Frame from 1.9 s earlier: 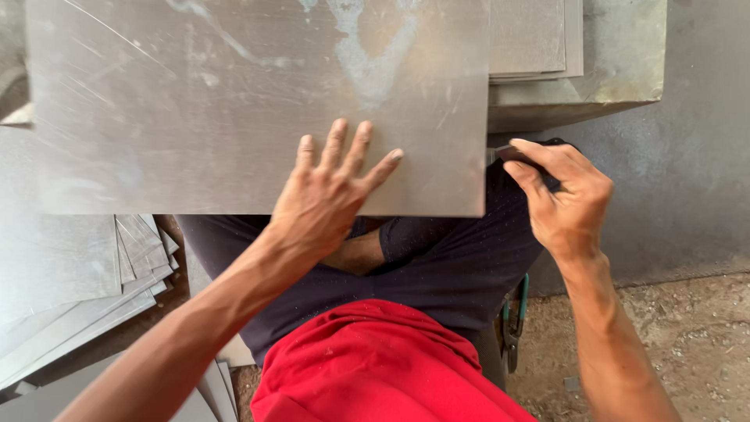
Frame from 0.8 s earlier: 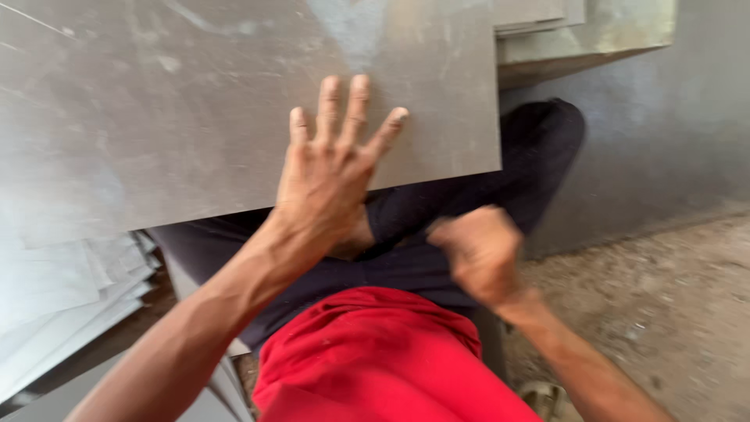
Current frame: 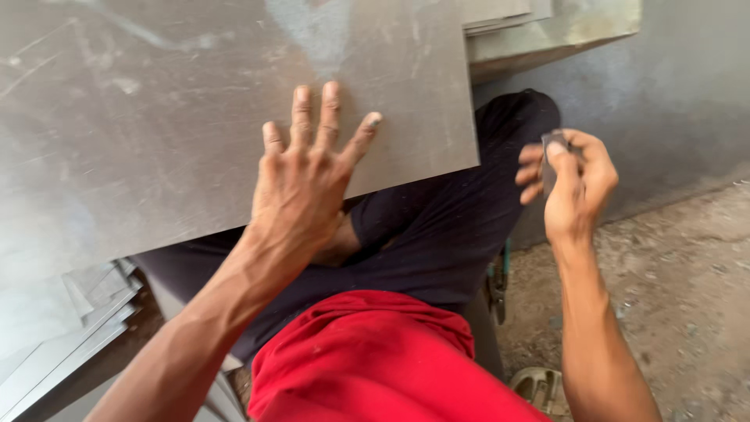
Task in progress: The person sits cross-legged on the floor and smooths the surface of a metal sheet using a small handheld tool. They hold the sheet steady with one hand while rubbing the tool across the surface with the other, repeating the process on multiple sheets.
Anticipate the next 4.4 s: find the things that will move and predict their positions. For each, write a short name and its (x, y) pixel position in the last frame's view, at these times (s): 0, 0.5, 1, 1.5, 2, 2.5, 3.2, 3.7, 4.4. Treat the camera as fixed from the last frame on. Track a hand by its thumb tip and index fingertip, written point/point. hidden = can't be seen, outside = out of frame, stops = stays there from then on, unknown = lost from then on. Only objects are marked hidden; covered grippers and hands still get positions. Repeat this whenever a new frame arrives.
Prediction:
metal sheet with pale blotches: (217, 100) (234, 109) (172, 104) (161, 113) (209, 128) (209, 151) (253, 129) (254, 122) (284, 111)
small flat metal scraper: (553, 158) (368, 212) (411, 92) (404, 76) (493, 193) (357, 110) (394, 253) (348, 200) (396, 208)
left hand: (335, 174)/(380, 113) (343, 182)/(386, 119) (283, 172)/(336, 116) (300, 179)/(335, 119) (216, 275)/(250, 188) (253, 237)/(288, 180) (306, 199)/(341, 131) (338, 186)/(364, 119) (334, 201)/(363, 124)
right hand: (555, 150)/(548, 144) (408, 191)/(415, 190) (425, 108)/(428, 100) (412, 157)/(404, 153) (501, 162)/(473, 167) (356, 100)/(355, 105) (409, 257)/(411, 261) (366, 187)/(367, 184) (393, 198)/(402, 199)

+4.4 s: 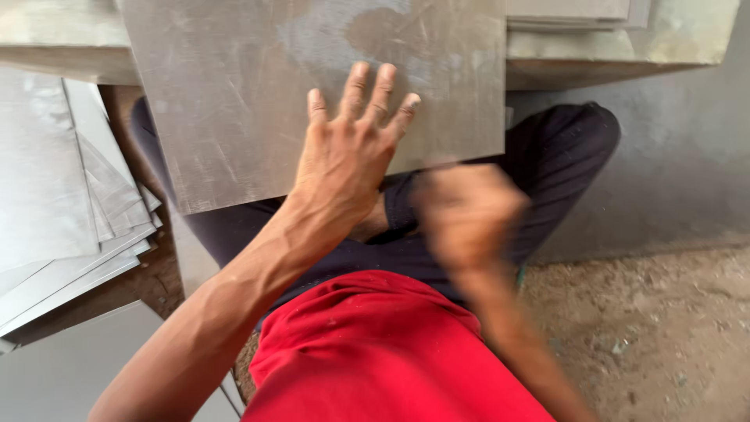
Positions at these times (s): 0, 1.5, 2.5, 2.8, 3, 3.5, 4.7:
metal sheet with pale blotches: (322, 70) (200, 75) (234, 81) (252, 79) (277, 76) (259, 71) (172, 53)
small flat metal scraper: (422, 188) (497, 174) (494, 144) (493, 134) (423, 154) (523, 155) (455, 123)
left hand: (356, 173)/(401, 97) (163, 187)/(234, 128) (353, 207)/(382, 124) (346, 150)/(410, 89) (359, 165)/(420, 93) (352, 147)/(412, 97) (307, 148)/(354, 88)
right hand: (421, 176)/(429, 179) (507, 181)/(504, 175) (423, 265)/(413, 265) (500, 146)/(505, 136) (425, 150)/(434, 148) (529, 165)/(525, 152) (440, 112)/(439, 113)

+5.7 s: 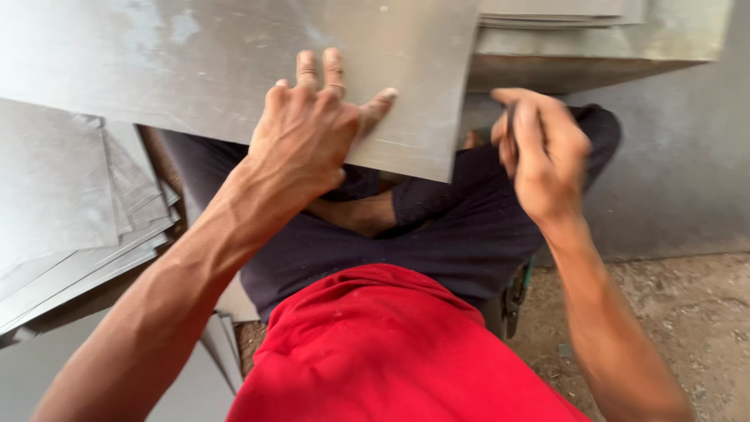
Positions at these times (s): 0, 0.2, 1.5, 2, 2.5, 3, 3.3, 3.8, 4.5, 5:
metal sheet with pale blotches: (234, 59) (214, 54) (303, 89) (344, 71) (344, 55) (341, 58) (331, 53) (283, 47) outside (218, 23)
small flat metal scraper: (511, 127) (459, 74) (442, 76) (508, 161) (570, 151) (497, 157) (507, 176) (455, 119) (497, 189) (446, 179)
left hand: (325, 131)/(384, 96) (340, 135)/(398, 96) (334, 167)/(375, 120) (364, 143)/(433, 89) (366, 140)/(425, 84) (367, 156)/(421, 97) (349, 143)/(411, 88) (304, 155)/(362, 116) (362, 186)/(385, 146) (241, 202)/(249, 199)
right hand: (517, 127)/(498, 115) (467, 83)/(467, 68) (448, 92)/(442, 90) (517, 149)/(524, 139) (554, 125)/(556, 125) (482, 143)/(491, 134) (502, 149)/(507, 148) (466, 118)/(447, 117) (509, 181)/(500, 177) (411, 173)/(423, 167)

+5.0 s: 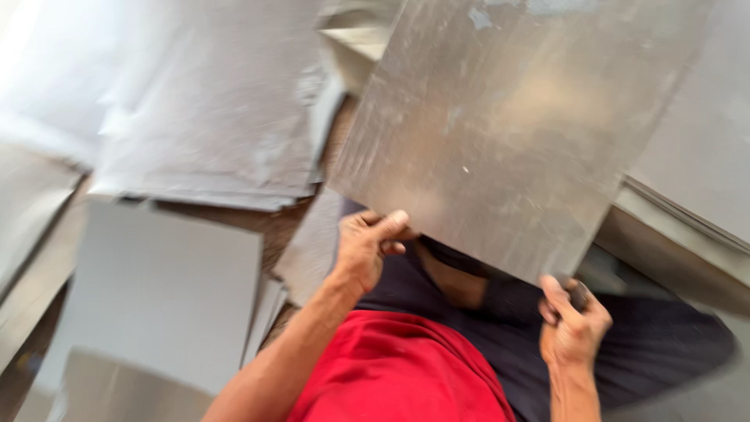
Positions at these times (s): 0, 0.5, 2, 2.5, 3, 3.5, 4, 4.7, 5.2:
metal sheet with pale blotches: (516, 105) (336, 127) stops
metal sheet with long scratches: (703, 141) (703, 141) (708, 112) (698, 120) (653, 101) (540, 117) (527, 93) (559, 130) (561, 137)
small flat metal scraper: (574, 293) (456, 242) (513, 280) (496, 345) (491, 331) (689, 290) (623, 278) (674, 287) (715, 334)
left hand: (398, 215)/(400, 216) (382, 251)/(391, 255) (546, 170)/(586, 143) (480, 87)/(466, 26) (417, 98)/(392, 87) (523, 204)/(608, 210) (512, 222)/(598, 209) (550, 233)/(640, 219) (542, 229)/(622, 220)
right hand: (544, 271)/(556, 272) (437, 232)/(429, 224) (521, 268)/(514, 252) (485, 375)/(482, 329) (485, 355)/(484, 311) (679, 295)/(695, 285) (648, 268)/(636, 261) (682, 307)/(691, 303) (708, 313)/(708, 309)

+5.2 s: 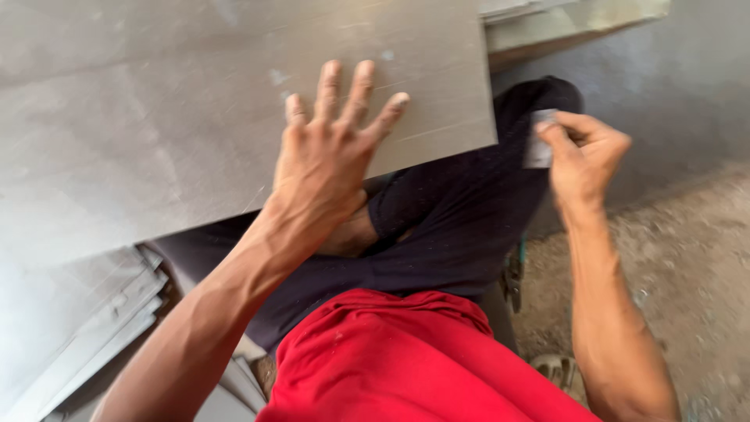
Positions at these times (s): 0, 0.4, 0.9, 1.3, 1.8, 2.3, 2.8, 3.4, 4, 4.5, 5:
metal sheet with long scratches: (234, 100) (235, 103) (184, 97) (173, 101) (169, 103) (250, 117) (250, 129) (285, 118) (279, 120) (293, 115) (217, 132)
small flat metal scraper: (540, 140) (500, 149) (502, 169) (417, 87) (421, 225) (492, 171) (406, 176) (441, 240) (462, 175) (480, 169) (439, 149)
left hand: (344, 165)/(396, 102) (351, 157)/(402, 99) (270, 174)/(340, 119) (319, 166)/(357, 110) (313, 168)/(353, 121) (326, 234)/(337, 132) (305, 222)/(340, 166) (345, 222)/(372, 128) (353, 203)/(387, 115) (355, 225)/(384, 127) (264, 201)/(327, 143)
right hand: (524, 125)/(524, 118) (495, 150)/(505, 130) (504, 152)/(511, 132) (433, 91)/(421, 99) (424, 207)/(417, 208) (484, 170)/(484, 144) (407, 156)/(389, 170) (443, 250)/(447, 252) (458, 141)/(461, 137) (465, 163)/(470, 143) (454, 165)/(455, 154)

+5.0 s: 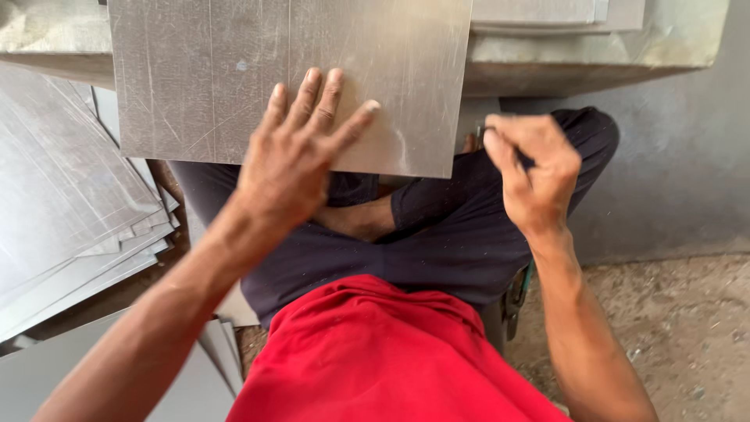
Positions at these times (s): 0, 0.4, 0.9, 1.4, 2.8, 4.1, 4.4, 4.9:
metal sheet with long scratches: (289, 64) (283, 56) (258, 54) (270, 62) (264, 37) (343, 56) (333, 47) (339, 55)
small flat metal scraper: (485, 134) (459, 137) (424, 147) (447, 200) (571, 135) (489, 149) (613, 159) (541, 155)
left hand: (311, 146)/(387, 100) (358, 145)/(406, 89) (351, 146)/(385, 83) (344, 118)/(395, 74) (349, 129)/(412, 76) (413, 141)/(473, 80) (399, 143)/(464, 85) (409, 138)/(470, 85)
right hand: (497, 152)/(500, 141) (474, 133)/(476, 128) (451, 116)/(428, 116) (456, 199)/(452, 200) (559, 148)/(559, 137) (487, 142)/(492, 143) (609, 139)/(608, 133) (522, 146)/(524, 148)

